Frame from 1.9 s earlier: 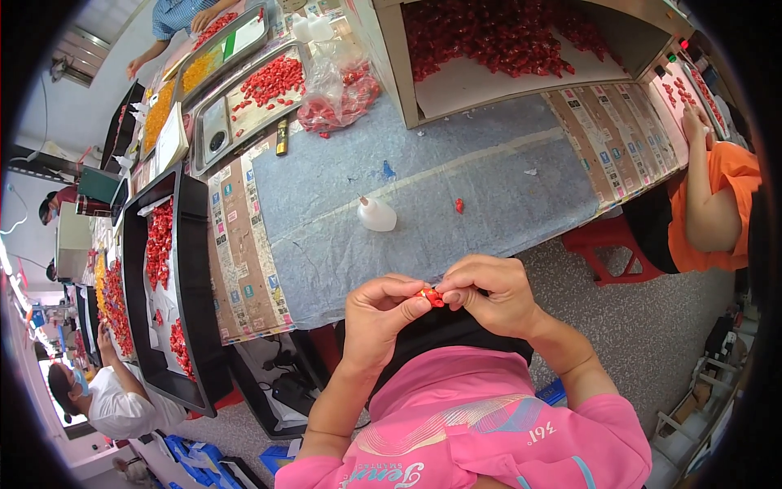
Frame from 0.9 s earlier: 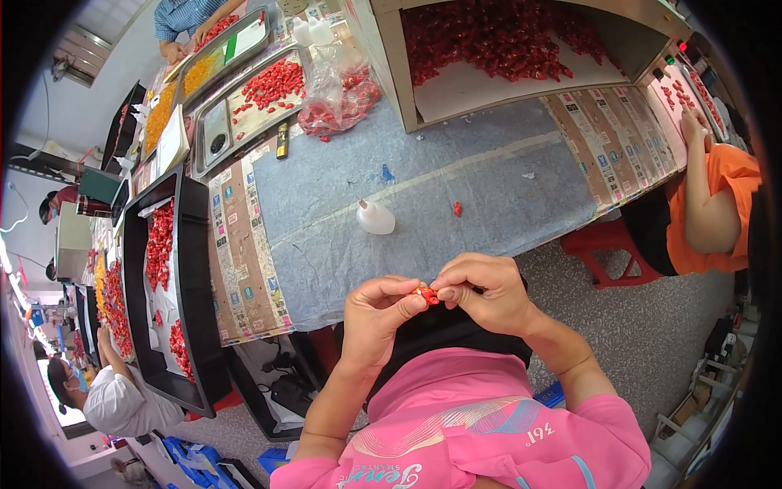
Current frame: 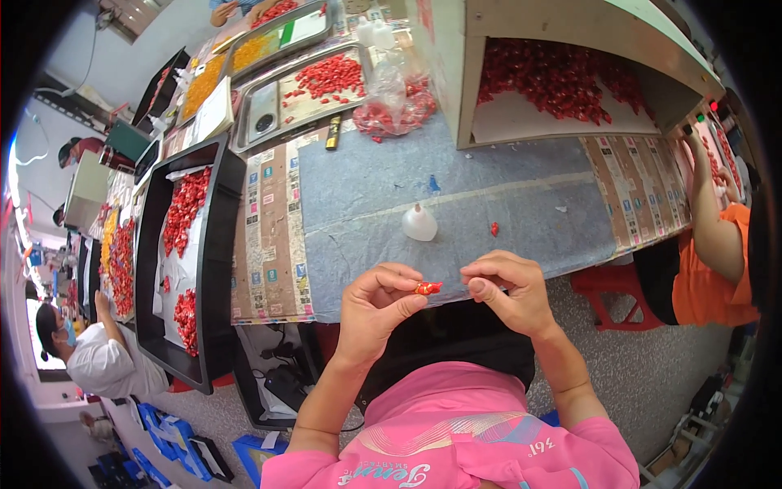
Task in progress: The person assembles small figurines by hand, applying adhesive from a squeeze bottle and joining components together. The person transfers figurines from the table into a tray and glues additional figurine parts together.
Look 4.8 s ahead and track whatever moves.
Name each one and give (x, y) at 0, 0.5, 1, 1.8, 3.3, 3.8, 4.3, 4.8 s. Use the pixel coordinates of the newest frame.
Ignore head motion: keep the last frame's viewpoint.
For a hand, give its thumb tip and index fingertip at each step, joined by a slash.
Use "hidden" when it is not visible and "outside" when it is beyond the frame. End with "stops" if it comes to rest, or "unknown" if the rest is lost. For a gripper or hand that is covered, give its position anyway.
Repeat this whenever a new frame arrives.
red figurine with gold markings: (428, 289) (398, 283) (412, 294) (423, 300) (436, 305) (334, 250) (299, 246) (299, 246)
left hand: (425, 303)/(412, 287) (395, 290)/(388, 275) (408, 301)/(404, 285) (416, 304)/(415, 289) (433, 314)/(431, 297) (331, 260)/(326, 249) (272, 250)/(274, 246) (283, 265)/(280, 261)
right hand: (472, 286)/(467, 274) (459, 293)/(454, 285) (438, 300)/(431, 286) (441, 303)/(435, 291) (452, 314)/(452, 305) (509, 225)/(509, 208) (524, 96)/(512, 81) (521, 103)/(517, 92)

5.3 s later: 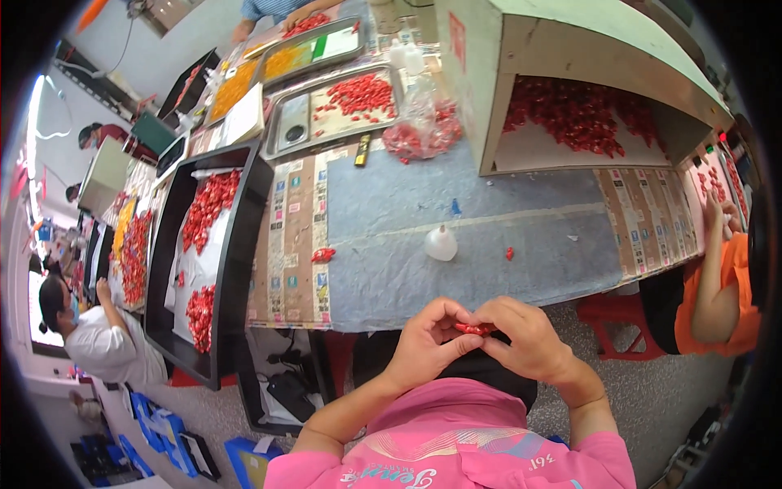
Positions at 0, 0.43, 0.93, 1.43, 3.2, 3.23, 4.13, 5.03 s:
white squeeze glue bottle: (441, 244) (441, 244) (506, 282) (515, 293) (514, 293) (514, 293) (513, 294) (508, 299)
small red figurine part: (472, 329) (418, 313) (427, 303) (442, 302) (443, 304) (443, 304) (440, 303) (436, 308)
left hand: (476, 336)/(470, 318) (411, 317)/(421, 300) (420, 308)/(432, 292) (435, 309)/(446, 295) (442, 314)/(446, 298) (443, 314)/(445, 298) (445, 313)/(440, 298) (447, 316)/(431, 301)
right hand: (480, 337)/(478, 323) (441, 257)/(447, 222) (492, 302)/(502, 258) (506, 310)/(516, 279) (508, 304)/(514, 278) (508, 304)/(514, 278) (507, 304)/(513, 279) (502, 308)/(508, 285)

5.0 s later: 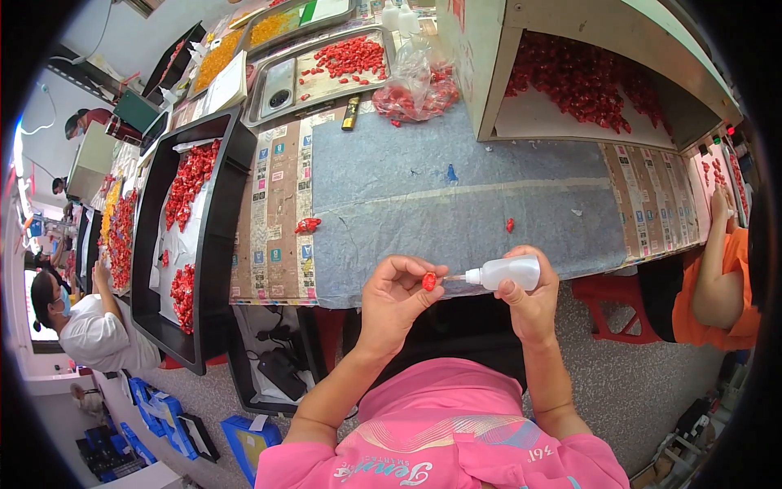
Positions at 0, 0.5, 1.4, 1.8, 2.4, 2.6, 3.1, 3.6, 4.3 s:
white squeeze glue bottle: (508, 274) (505, 278) (504, 274) (505, 269) (443, 225) stops
small red figurine part: (429, 281) (429, 282) (431, 281) (427, 280) (419, 284) (416, 284) (416, 289) (421, 288) (443, 294)
left hand: (441, 290)/(424, 274) (441, 290)/(423, 276) (440, 290)/(429, 274) (437, 290)/(427, 273) (422, 299)/(416, 277) (420, 297)/(414, 278) (423, 301)/(417, 282) (428, 301)/(423, 282) (450, 304)/(437, 288)
right hand: (501, 284)/(507, 258) (499, 287)/(504, 263) (500, 283)/(503, 258) (503, 278)/(505, 253) (438, 243)/(446, 210) (505, 195)/(505, 170) (522, 96)/(519, 87) (534, 106)/(529, 95) (470, 287)/(469, 285)

